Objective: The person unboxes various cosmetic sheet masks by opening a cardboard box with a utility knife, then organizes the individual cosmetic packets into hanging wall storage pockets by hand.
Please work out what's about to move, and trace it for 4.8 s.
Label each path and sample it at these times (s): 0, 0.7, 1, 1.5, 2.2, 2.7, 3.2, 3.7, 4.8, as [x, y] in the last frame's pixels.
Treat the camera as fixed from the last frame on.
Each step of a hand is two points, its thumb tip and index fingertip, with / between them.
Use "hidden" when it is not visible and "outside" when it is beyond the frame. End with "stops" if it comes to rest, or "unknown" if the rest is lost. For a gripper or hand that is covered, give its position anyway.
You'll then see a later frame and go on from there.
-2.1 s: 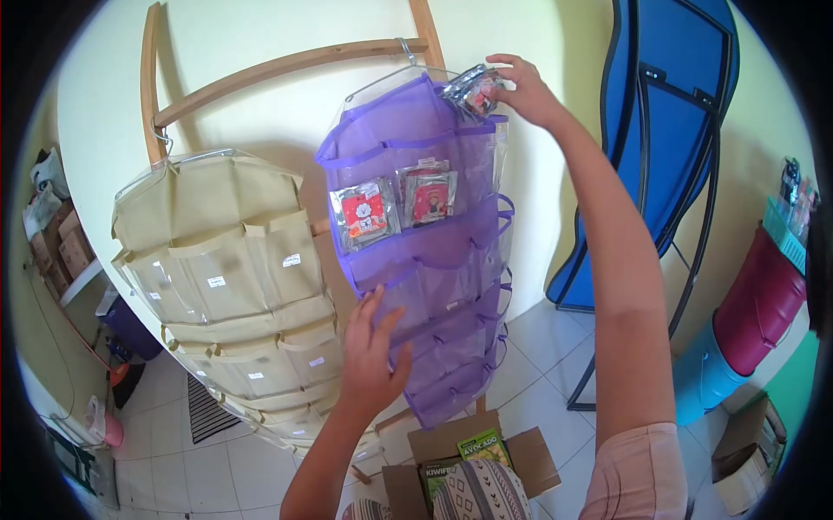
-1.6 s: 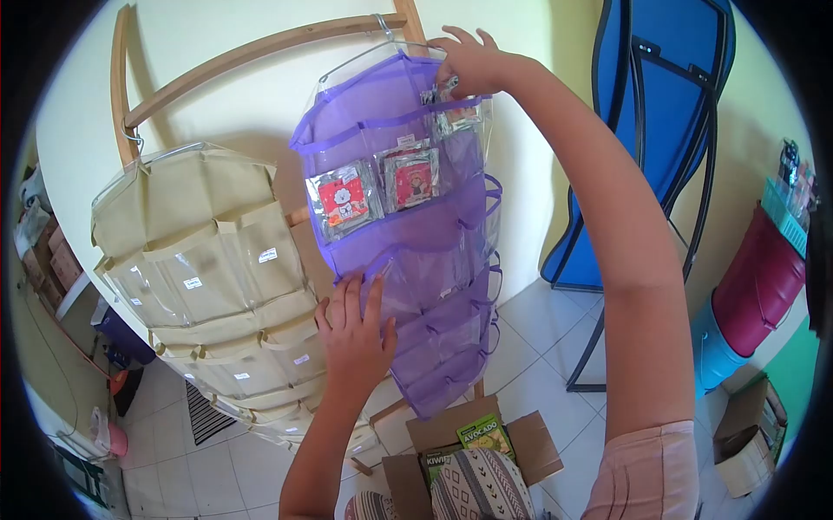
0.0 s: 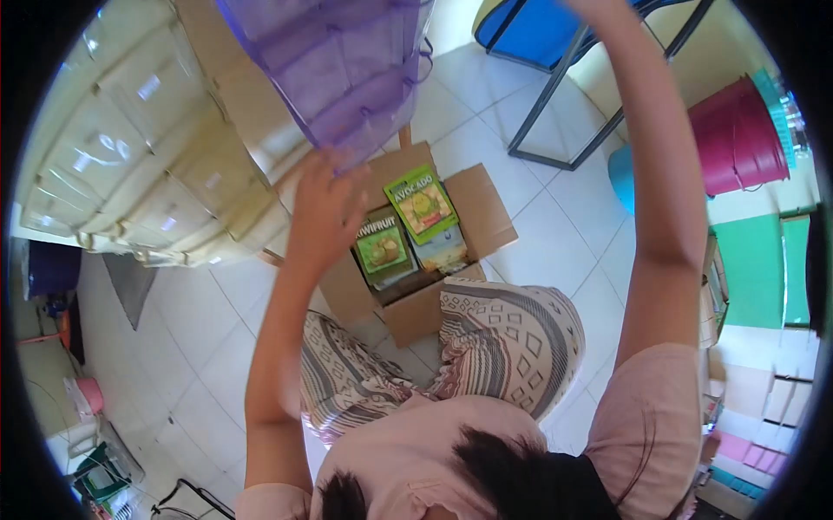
bunch of orange foil sachets: hidden hidden hidden hidden hidden [438, 256] [434, 260] [420, 247] [359, 165]
green avocado sheet mask packet: [420, 204] [420, 204] [418, 202] [414, 189] [416, 190] [415, 192] [428, 224] stops
blue blueberry sheet mask packet: [440, 247] [440, 247] [442, 237] [438, 229] [438, 227] [438, 229] hidden hidden hidden
left hand: [369, 218]/[371, 192] [426, 272]/[427, 270] [431, 261]/[434, 254] [425, 250]/[427, 245] [422, 252]/[424, 248] [419, 257]/[421, 249] [420, 248]/[435, 248] [408, 254]/[417, 247] [296, 164]/[323, 156]
right hand: outside [462, 266]/[462, 261] [460, 268]/[458, 259] [450, 270]/[444, 268] [446, 264]/[449, 263] [449, 251]/[441, 251] [435, 249]/[416, 232] [432, 251]/[437, 233] [362, 168]/[355, 159]

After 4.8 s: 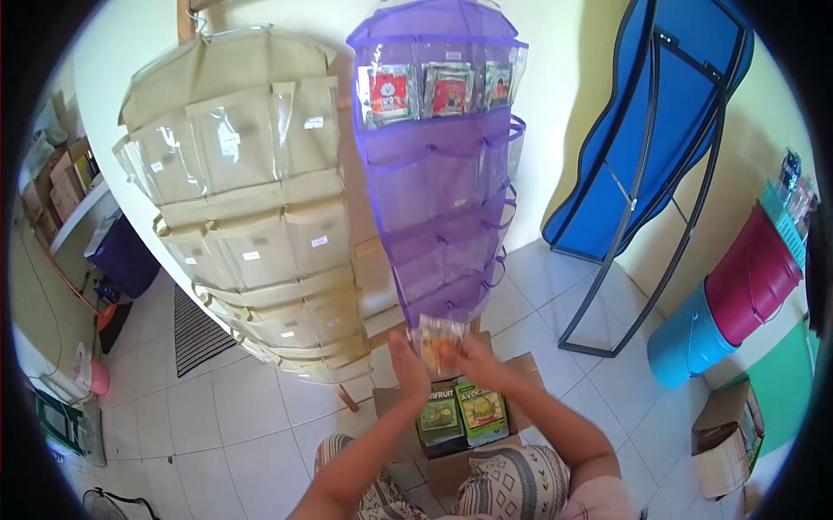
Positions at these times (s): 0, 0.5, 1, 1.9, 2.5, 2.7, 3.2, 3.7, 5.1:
bunch of orange foil sachets: [440, 347] [400, 124] [409, 169] hidden hidden hidden hidden hidden hidden
green avocado sheet mask packet: [482, 407] [482, 407] [482, 407] [482, 407] [473, 391] [471, 388] [473, 385] [477, 375] [479, 408]
blue blueberry sheet mask packet: hidden hidden hidden hidden hidden hidden hidden [458, 360] [464, 383]
white and orange sheet mask packet: hidden hidden hidden hidden hidden [480, 415] [480, 415] [480, 415] [469, 367]
left hand: [398, 335]/[416, 334] [389, 198]/[391, 167] [382, 192]/[393, 165] [424, 386]/[433, 376] [463, 428]/[470, 418] [460, 434]/[469, 417] [468, 428]/[469, 423] [456, 416]/[459, 407] [442, 445]/[448, 434]
right hand: [442, 351]/[438, 342] [411, 120]/[415, 115] [405, 151]/[406, 144] [462, 279]/[455, 268] [485, 425]/[473, 396] [485, 413]/[473, 392] [484, 415]/[473, 396] [487, 409]/[477, 397] [483, 402]/[465, 369]

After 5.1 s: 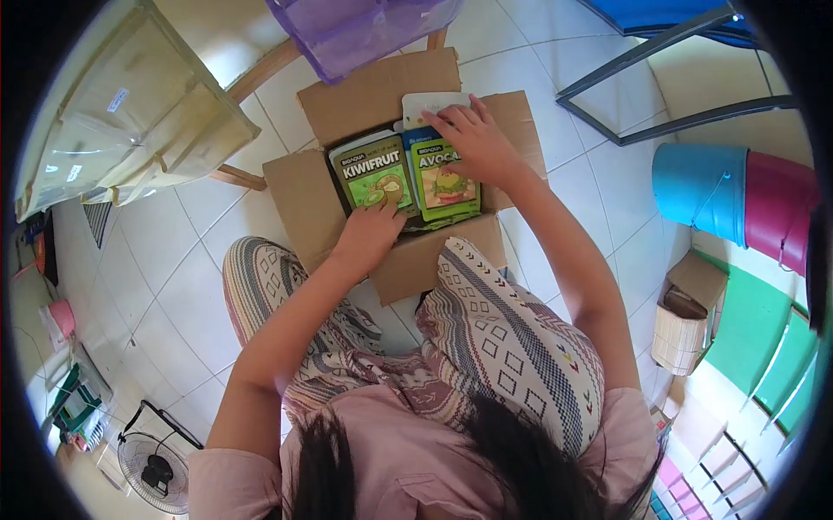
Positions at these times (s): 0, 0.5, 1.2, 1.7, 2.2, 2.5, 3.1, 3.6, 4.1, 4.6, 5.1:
brown foil sachets: hidden hidden hidden hidden hidden [435, 217] [428, 221] [424, 224] [413, 221] [426, 223] [425, 225]
left hand: [388, 237]/[397, 219] [392, 234]/[392, 227] [401, 228]/[442, 228] [407, 228]/[446, 230] [399, 231]/[434, 224] [399, 231]/[430, 226] [404, 228]/[420, 225] [409, 237]/[416, 232] [403, 225]/[417, 217] [410, 237]/[416, 230] [412, 232]/[415, 228]
right hand: [451, 170]/[424, 116] [445, 206]/[432, 178] [459, 224]/[452, 216] [454, 210]/[444, 205] [451, 208]/[450, 205] [451, 207]/[449, 204] [441, 225]/[438, 213] [441, 224]/[438, 216] [439, 213]/[439, 208] [440, 225]/[433, 216] [436, 224]/[432, 217]

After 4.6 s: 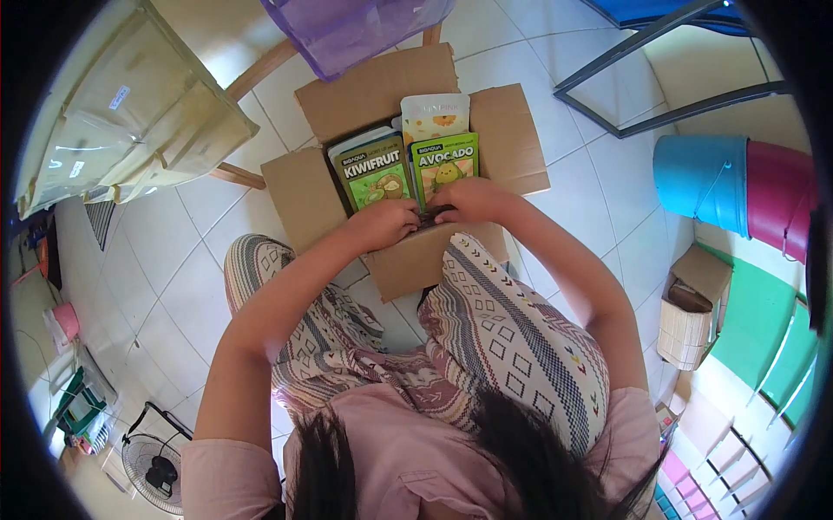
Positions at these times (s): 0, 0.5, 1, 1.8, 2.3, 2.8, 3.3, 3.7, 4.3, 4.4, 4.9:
brown foil sachets: [427, 218] [426, 221] [425, 204] [430, 182] [428, 198] [419, 193] [423, 184] [417, 176] [447, 159] [445, 157] [440, 122]
orange foil sachet: hidden hidden hidden [375, 165] hidden hidden hidden hidden [385, 178] [388, 175] [413, 194]
left hand: [412, 233]/[417, 226] [413, 228]/[416, 223] [401, 163]/[414, 168] [368, 180]/[396, 169] [376, 177]/[405, 171] [383, 181]/[416, 171] [381, 176]/[418, 170] [378, 173]/[410, 163] [386, 181]/[383, 161] [390, 182]/[385, 163] [410, 198]/[408, 177]
right hand: [441, 220]/[434, 211] [437, 220]/[433, 213] [434, 193]/[429, 173] [454, 170]/[439, 154] [444, 181]/[427, 165] [434, 165]/[421, 145] [452, 141]/[437, 125] [429, 183]/[439, 167] [455, 169]/[452, 164] [453, 163]/[448, 158] [453, 128]/[452, 117]

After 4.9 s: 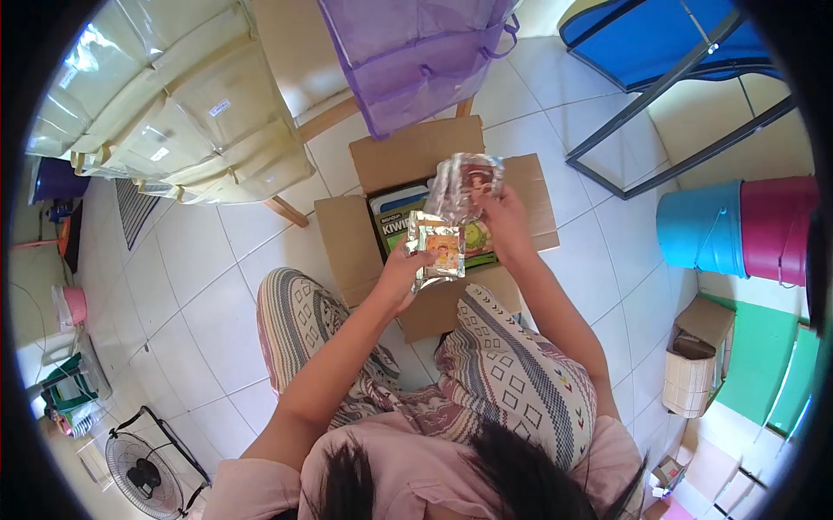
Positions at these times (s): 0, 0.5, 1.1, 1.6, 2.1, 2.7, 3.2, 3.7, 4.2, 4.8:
brown foil sachets: [466, 187] [441, 235] [463, 208] [456, 208] [444, 245] [438, 233] [426, 245] [400, 169] hidden outside
orange foil sachet: [439, 248] [391, 229] [384, 214] [403, 265] [420, 299] [425, 293] [406, 290] [376, 265] [388, 282] [377, 239]
left hand: [437, 252]/[436, 234] [386, 232]/[403, 212] [378, 219]/[371, 206] [405, 221]/[418, 226] [435, 263]/[430, 243] [437, 249]/[435, 235] [427, 251]/[429, 239] [380, 205]/[383, 197] [390, 265]/[408, 267] [360, 238]/[367, 223]
right hand: [476, 194]/[476, 184] [443, 243]/[444, 228] [475, 218]/[477, 202] [468, 218]/[464, 207] [449, 241]/[450, 214] [445, 238]/[443, 217] [441, 269]/[426, 211] [421, 152]/[417, 136] unknown

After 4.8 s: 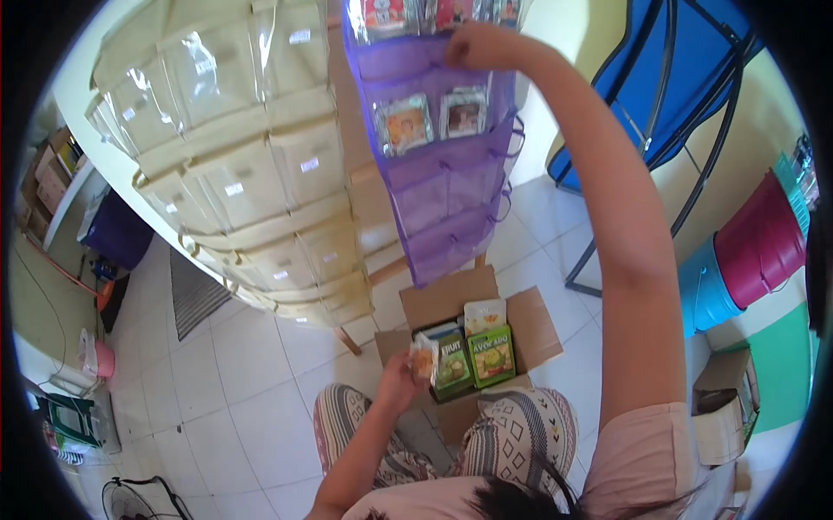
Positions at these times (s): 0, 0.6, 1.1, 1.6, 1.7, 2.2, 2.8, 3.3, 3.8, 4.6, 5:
orange foil sachet: [423, 360] [423, 325] [461, 156] [395, 57] [393, 63] hidden hidden hidden hidden hidden [388, 111]
green avocado sheet mask packet: [491, 356] [491, 356] [491, 356] [491, 356] [491, 356] [491, 356] [491, 356] [487, 364] [477, 372] [429, 381] [370, 224]
green kiwifruit sheet mask packet: [450, 363] [450, 363] [450, 363] [450, 363] [450, 363] [450, 363] [450, 363] [450, 363] [456, 376] [411, 325] [365, 269]
left hand: [411, 358]/[415, 349] [415, 332]/[404, 319] [408, 253]/[404, 232] [399, 113]/[394, 77] [396, 119]/[400, 81] [384, 122]/[396, 93] [428, 342]/[429, 329] [427, 359]/[419, 343] [452, 367]/[447, 363] [418, 379]/[418, 374] [336, 242]/[327, 227]
right hand: [451, 69]/[452, 58] [428, 321]/[433, 314] [483, 162]/[480, 152] [405, 39]/[398, 37] [401, 39]/[394, 39] [399, 85]/[397, 86] [479, 234]/[477, 226] [497, 352]/[493, 344] [474, 368]/[474, 361] [441, 382]/[438, 370] [383, 223]/[374, 191]

